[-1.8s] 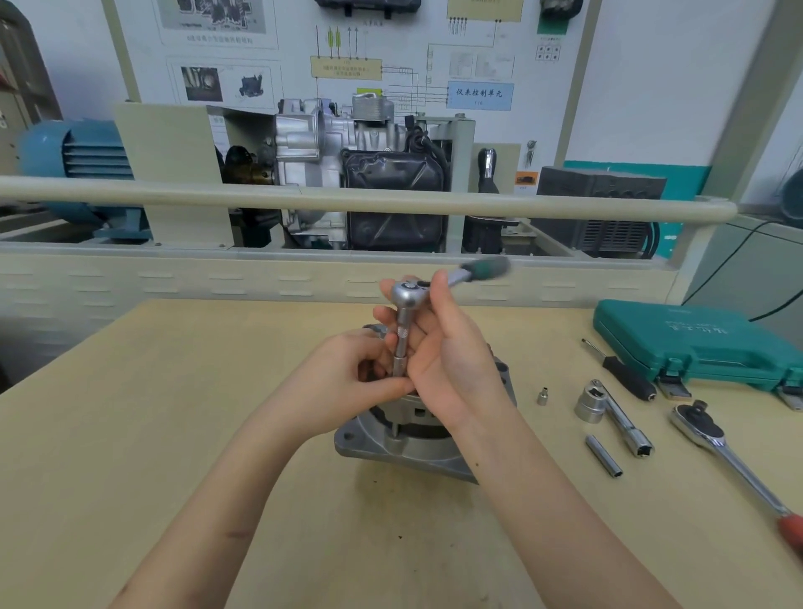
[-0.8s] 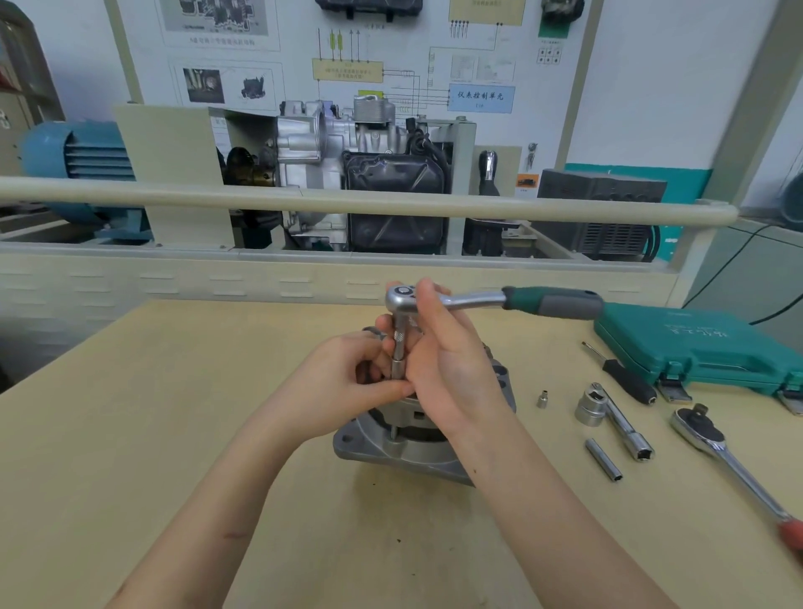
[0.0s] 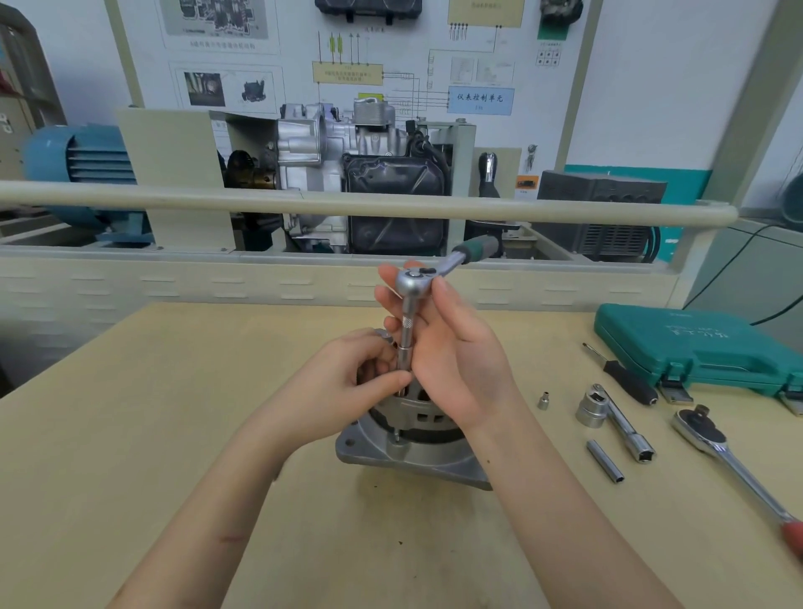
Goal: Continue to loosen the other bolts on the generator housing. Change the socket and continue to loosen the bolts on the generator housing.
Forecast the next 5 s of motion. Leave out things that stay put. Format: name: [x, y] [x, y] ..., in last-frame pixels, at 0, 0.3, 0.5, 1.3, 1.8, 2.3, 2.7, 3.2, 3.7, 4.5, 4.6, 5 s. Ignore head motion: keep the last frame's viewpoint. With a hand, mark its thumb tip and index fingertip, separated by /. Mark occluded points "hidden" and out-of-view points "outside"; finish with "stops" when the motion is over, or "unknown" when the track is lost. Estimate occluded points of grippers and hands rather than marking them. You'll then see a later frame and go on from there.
green-handled ratchet wrench: [445, 265] [460, 254] [477, 246] [527, 268] [531, 281] [532, 275] [546, 268] [519, 282] [520, 290] [528, 295] [524, 299] [544, 353]
small chrome socket: [404, 359] [411, 347] [421, 341] [420, 320] [425, 319] [458, 347] [463, 339] [449, 357] [458, 344] [469, 351] [466, 352] [450, 353]
long steel bolt: [401, 392] [406, 387] [414, 383] hidden hidden [442, 362] [439, 361] [438, 365] hidden hidden hidden hidden
left hand: [408, 371]/[392, 384] [415, 364]/[405, 373] [424, 359]/[425, 362] [418, 329]/[425, 357] [426, 324]/[443, 353] [451, 358]/[447, 399] [457, 363]/[452, 397] [445, 364]/[447, 401] [454, 347]/[435, 395] [458, 354]/[443, 409] [454, 358]/[439, 414] [431, 359]/[405, 411]
right hand: [428, 279]/[396, 268] [442, 267]/[417, 251] [460, 259]/[430, 241] [492, 242]/[474, 223] [504, 246]/[475, 235] [541, 251]/[518, 274] [551, 241]/[525, 262] [519, 259]/[492, 283] [509, 275]/[511, 292] [514, 275]/[506, 301] [510, 279]/[490, 300] [538, 269]/[518, 295]

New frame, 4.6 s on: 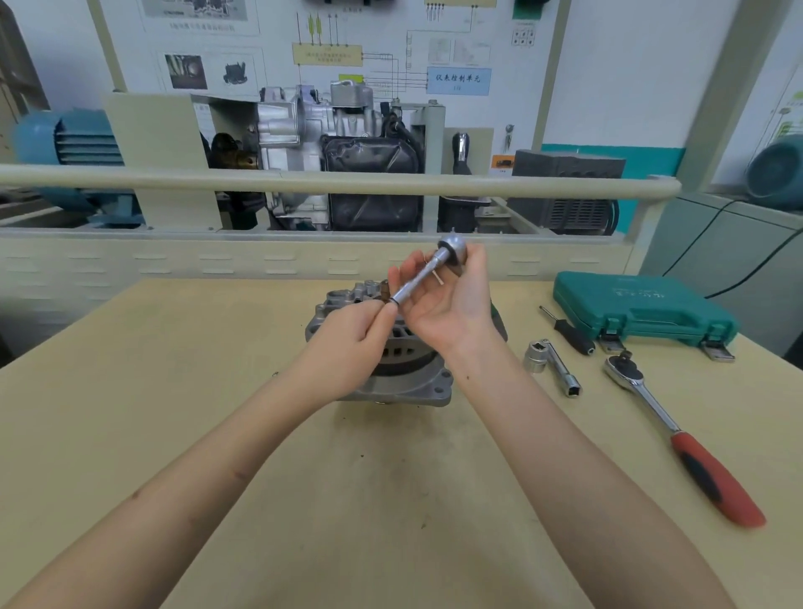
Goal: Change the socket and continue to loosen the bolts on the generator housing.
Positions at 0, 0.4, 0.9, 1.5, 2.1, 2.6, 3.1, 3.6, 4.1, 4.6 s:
green-handled ratchet wrench: [450, 251] [457, 288] [501, 393] [505, 378] [502, 391] [478, 387] [420, 426] [304, 355] [314, 407] [319, 414]
small chrome socket: [403, 294] [386, 291] [392, 304] [400, 322] [400, 340] [383, 350] [387, 298] [371, 287] [361, 304] [372, 339]
long steel bolt: hidden hidden hidden hidden hidden hidden [356, 262] [410, 258] [397, 282] hidden
left hand: [394, 299]/[379, 339] [373, 298]/[351, 335] [407, 311]/[388, 337] [389, 328]/[356, 353] [405, 338]/[383, 358] [370, 356]/[342, 373] [356, 268]/[341, 260] [333, 320]/[338, 288] [327, 336]/[340, 323] [373, 346]/[385, 354]
right hand: [441, 236]/[422, 251] [448, 222]/[440, 245] [381, 323]/[403, 337] [425, 288]/[406, 309] [397, 337]/[412, 371] [383, 346]/[421, 364] [390, 301]/[388, 337] [369, 294]/[344, 300] [386, 287]/[382, 280] [375, 329]/[400, 344]

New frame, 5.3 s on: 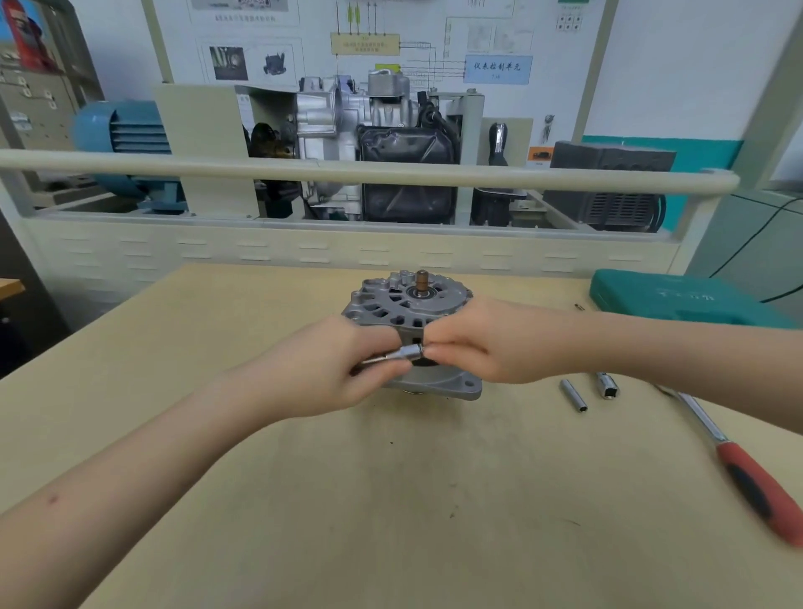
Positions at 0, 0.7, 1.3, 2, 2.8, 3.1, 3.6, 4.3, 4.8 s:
green-handled ratchet wrench: [374, 360] [419, 441] [421, 411] [358, 420] [350, 437] [376, 381] [234, 411] [370, 444] [384, 458]
small chrome socket: [409, 353] [400, 320] [412, 293] [409, 319] [422, 376] [426, 367] [566, 276] [401, 353] [412, 354]
long steel bolt: hidden [405, 309] [414, 309] [423, 309] [439, 372] [496, 336] [594, 275] [435, 349] [440, 317]
left hand: [410, 358]/[378, 373] [398, 323]/[403, 362] [414, 291]/[415, 332] [414, 326]/[413, 353] [422, 382]/[382, 400] [424, 366]/[385, 387] [334, 341]/[322, 361] [469, 462]/[463, 424] [428, 338]/[390, 359]
right hand: [419, 348]/[455, 363] [424, 217]/[433, 243] [435, 211]/[427, 219] [415, 307]/[427, 306] [429, 375]/[461, 368] [434, 366]/[462, 366] [566, 283]/[578, 307] [420, 352]/[453, 366] [415, 352]/[439, 357]

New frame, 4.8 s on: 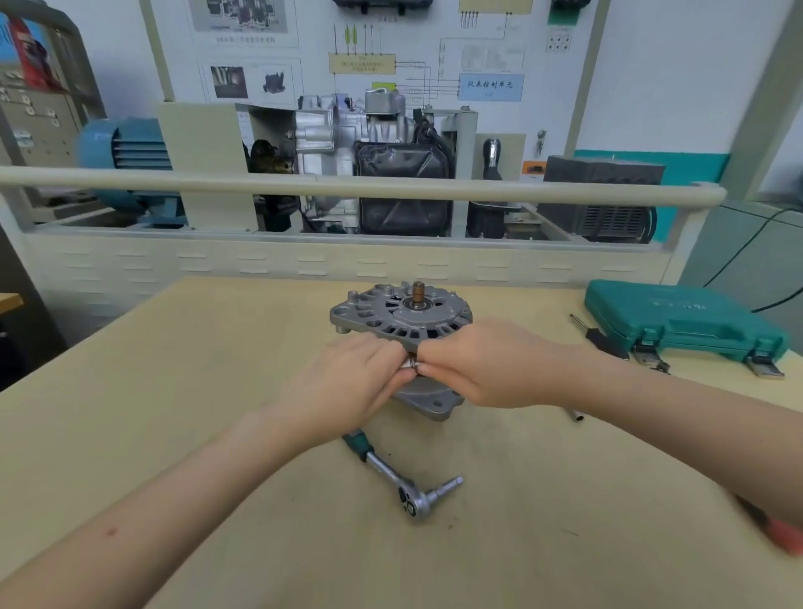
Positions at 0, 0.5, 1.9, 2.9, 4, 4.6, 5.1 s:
green-handled ratchet wrench: [384, 470] [384, 470] [384, 470] [384, 470] [380, 467] [510, 421] [525, 395]
small chrome socket: [409, 364] [420, 281] [416, 327] [371, 320] [343, 351] [403, 362] [420, 351]
long steel bolt: [436, 328] [440, 294] [396, 335] [349, 329] [320, 362] [369, 376] [387, 362]
left hand: [424, 349]/[387, 370] [398, 309]/[421, 305] [404, 336]/[381, 368] [351, 330]/[346, 343] [320, 363]/[321, 382] [384, 373]/[384, 388] [412, 361]/[424, 356]
right hand: [411, 362]/[436, 367] [434, 293]/[442, 331] [411, 327]/[402, 333] [479, 272]/[474, 292] [386, 498]/[421, 506] [517, 377]/[507, 362] [467, 325]/[487, 344]

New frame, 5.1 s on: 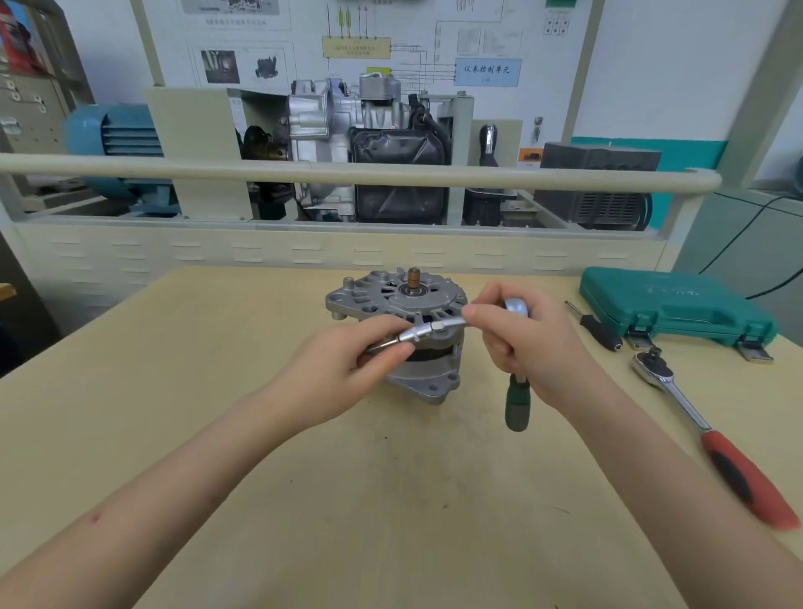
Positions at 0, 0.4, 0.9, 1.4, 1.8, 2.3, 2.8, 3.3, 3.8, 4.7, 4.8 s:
green-handled ratchet wrench: [518, 377] [514, 369] [492, 381] [481, 383] [459, 382] [476, 379] [428, 346] [367, 408] [354, 361] [369, 363] [364, 375]
small chrome socket: [415, 334] [408, 338] [403, 346] [396, 318] [404, 301] [388, 329] [421, 277] [396, 312] [397, 344] [397, 350] [398, 354]
long steel bolt: [383, 345] [374, 349] [371, 350] [366, 312] [361, 282] [386, 261] [413, 236] [414, 295] [413, 312] [412, 339] [413, 345]
left hand: [407, 344]/[419, 340] [404, 346]/[418, 342] [403, 350]/[394, 351] [389, 339]/[379, 302] [362, 300]/[347, 265] [390, 322]/[364, 329] [450, 343]/[442, 309] [378, 335]/[387, 339] [398, 348]/[376, 376] [395, 352]/[400, 378] [403, 359]/[397, 373]
right hand: [462, 308]/[481, 327] [443, 316]/[465, 328] [425, 342]/[427, 370] [410, 323]/[406, 338] [411, 313]/[397, 325] [382, 324]/[407, 350] [413, 300]/[406, 304] [403, 282]/[391, 261] [397, 325]/[429, 343] [406, 337]/[424, 339] [408, 341]/[425, 346]

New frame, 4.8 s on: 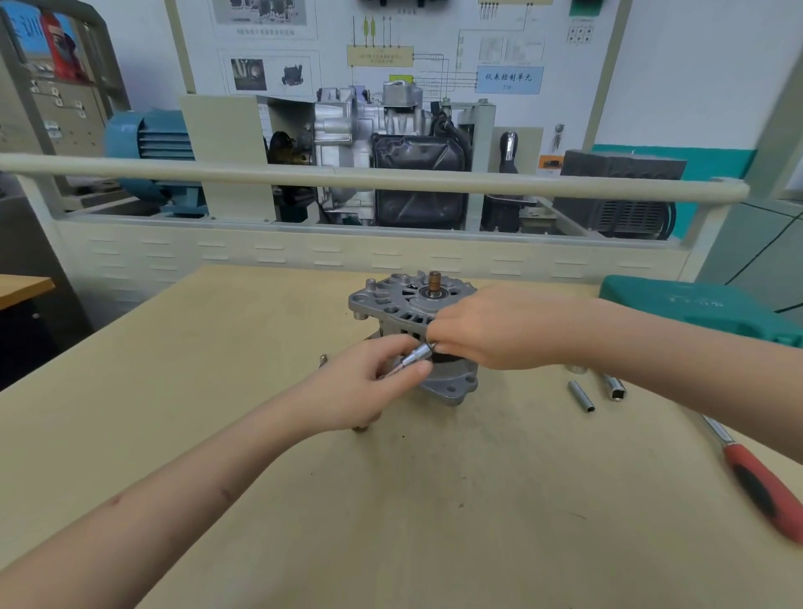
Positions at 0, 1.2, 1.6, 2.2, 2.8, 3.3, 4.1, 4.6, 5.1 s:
green-handled ratchet wrench: [386, 373] [377, 421] [379, 435] [416, 464] [433, 449] [572, 419] stops
small chrome socket: [419, 354] [427, 336] [378, 351] [368, 395] [394, 433] [356, 388] [405, 436] [386, 448] [403, 389]
long steel bolt: [434, 345] hidden [375, 314] [355, 352] [365, 398] [374, 437] [421, 437] [405, 448] [425, 398]
left hand: [424, 358]/[417, 372] [432, 334]/[427, 357] [382, 342]/[398, 367] [368, 368]/[385, 384] [379, 404]/[366, 407] [353, 377]/[370, 381] [413, 432]/[394, 427] [391, 435]/[363, 467] [315, 360]/[330, 383]
right hand: [429, 341]/[445, 347] [422, 329]/[457, 344] [358, 455]/[367, 352] [369, 468]/[366, 426] [425, 437]/[441, 463] [513, 408]/[522, 416] [414, 434]/[434, 444] [401, 445]/[420, 456] [426, 395]/[444, 415]

